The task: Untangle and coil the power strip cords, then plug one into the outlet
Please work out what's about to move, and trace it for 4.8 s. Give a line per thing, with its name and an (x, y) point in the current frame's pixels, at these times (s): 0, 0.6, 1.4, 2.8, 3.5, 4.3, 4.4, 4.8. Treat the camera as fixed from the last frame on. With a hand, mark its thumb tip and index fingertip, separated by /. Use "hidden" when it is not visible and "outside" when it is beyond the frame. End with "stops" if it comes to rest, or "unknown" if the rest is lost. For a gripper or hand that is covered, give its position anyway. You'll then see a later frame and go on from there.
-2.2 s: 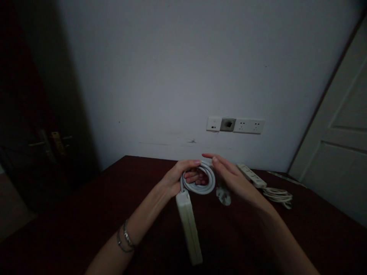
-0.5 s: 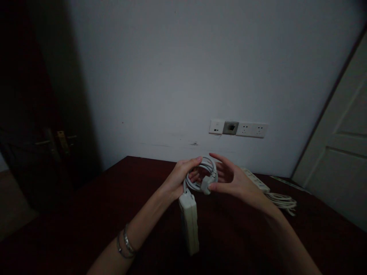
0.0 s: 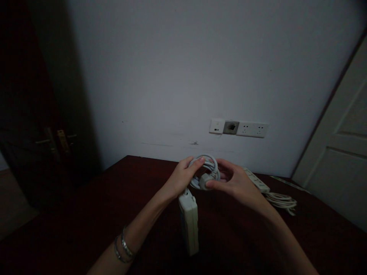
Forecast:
white power strip with blue sockets and coiled cord: (189, 222) (188, 223) (187, 223) (184, 222) (184, 221) (201, 210) (204, 204) (202, 188)
left hand: (204, 160)/(206, 167) (208, 163)/(211, 169) (212, 172)/(209, 170) (212, 175)/(204, 162) (208, 168)/(209, 168) (195, 194)/(210, 179) (190, 206)/(212, 185) (200, 193)/(206, 185)
right hand: (206, 182)/(204, 165) (212, 172)/(208, 157) (220, 173)/(217, 155) (216, 170)/(216, 164) (215, 163)/(221, 160) (233, 153)/(233, 150) (237, 151)/(237, 149) (253, 149)/(253, 150)

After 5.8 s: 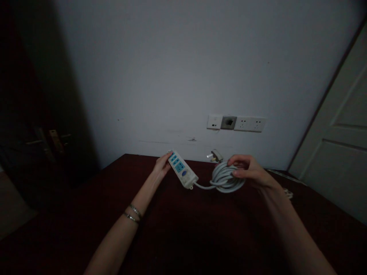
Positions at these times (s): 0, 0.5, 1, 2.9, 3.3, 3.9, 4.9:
white power strip with blue sockets and coiled cord: (183, 170) (189, 176) (182, 171) (185, 168) (192, 163) (206, 158) (203, 158)
right hand: (232, 175)/(229, 166) (194, 195)/(194, 185) (200, 165)/(207, 163) (188, 170)/(195, 163) (199, 164)/(195, 164) (202, 162)/(206, 156) (200, 170)/(206, 154)

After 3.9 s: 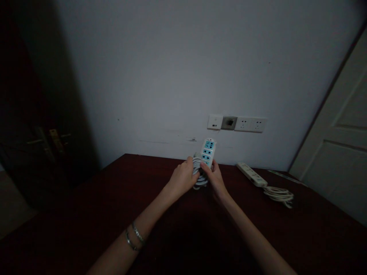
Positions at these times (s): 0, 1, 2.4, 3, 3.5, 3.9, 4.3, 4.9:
white power strip with blue sockets and coiled cord: (206, 159) (203, 158) (200, 159) (205, 157) (200, 164) (205, 164) (206, 169) (232, 158)
left hand: (198, 172)/(195, 165) (195, 171)/(196, 161) (196, 176)/(195, 160) (199, 166)/(195, 164) (199, 169)/(199, 166) (197, 166)/(196, 159) (192, 167)/(194, 158) (192, 175)/(196, 173)
right hand: (202, 163)/(206, 157) (199, 170)/(206, 155) (198, 170)/(202, 158) (203, 165)/(208, 156) (206, 164)/(199, 162) (203, 168)/(204, 163) (204, 170)/(204, 168) (230, 158)/(231, 155)

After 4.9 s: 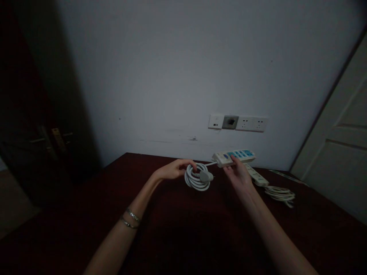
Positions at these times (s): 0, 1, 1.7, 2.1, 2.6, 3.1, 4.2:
white power strip with blue sockets and coiled cord: (233, 157) (212, 162) (196, 170) (203, 170) (202, 166) (211, 161) (206, 166)
left hand: (193, 174)/(197, 172) (184, 173)/(192, 169) (187, 168)/(191, 174) (178, 158)/(188, 165) (186, 162)/(189, 162) (192, 165)/(193, 170) (195, 173)/(201, 171)
right hand: (231, 157)/(232, 154) (212, 167)/(207, 162) (194, 179)/(191, 170) (199, 173)/(199, 171) (198, 173)/(197, 169) (204, 170)/(205, 164) (206, 178)/(197, 167)

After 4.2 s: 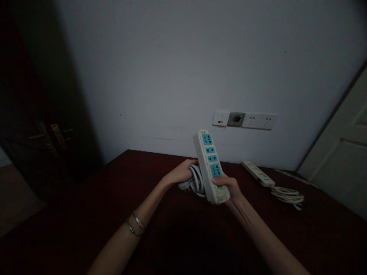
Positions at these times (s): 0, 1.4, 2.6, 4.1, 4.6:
white power strip with blue sockets and coiled cord: (212, 167) (215, 165) (207, 168) (199, 174) (201, 175)
left hand: (199, 173)/(206, 171) (196, 174)/(203, 172) (187, 182)/(188, 187) (192, 176)/(188, 172) (193, 174)/(191, 171)
right hand: (213, 181)/(202, 167) (217, 172)/(207, 170) (203, 173)/(200, 172) (197, 176)/(197, 172) (196, 180)/(196, 175)

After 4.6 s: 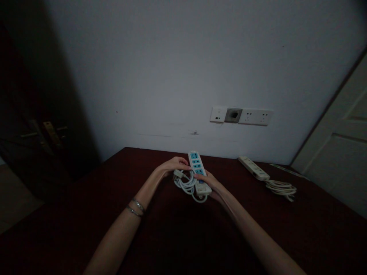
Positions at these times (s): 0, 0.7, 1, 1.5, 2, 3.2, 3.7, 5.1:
white power strip with blue sockets and coiled cord: (198, 171) (255, 188) (277, 190) (285, 192) (287, 195) (366, 247) (366, 245) outside
left hand: (191, 170)/(188, 167) (212, 194)/(217, 185) (241, 188)/(238, 189) (250, 194)/(246, 194) (268, 208)/(261, 204) (341, 273)/(327, 252) (349, 270)/(337, 258) (198, 177)/(201, 175)
right hand: (193, 176)/(193, 171) (235, 184)/(236, 182) (251, 188)/(251, 187) (264, 193)/(264, 190) (271, 196)/(271, 191) (354, 246)/(340, 238) (355, 242)/(338, 238) (215, 191)/(210, 182)

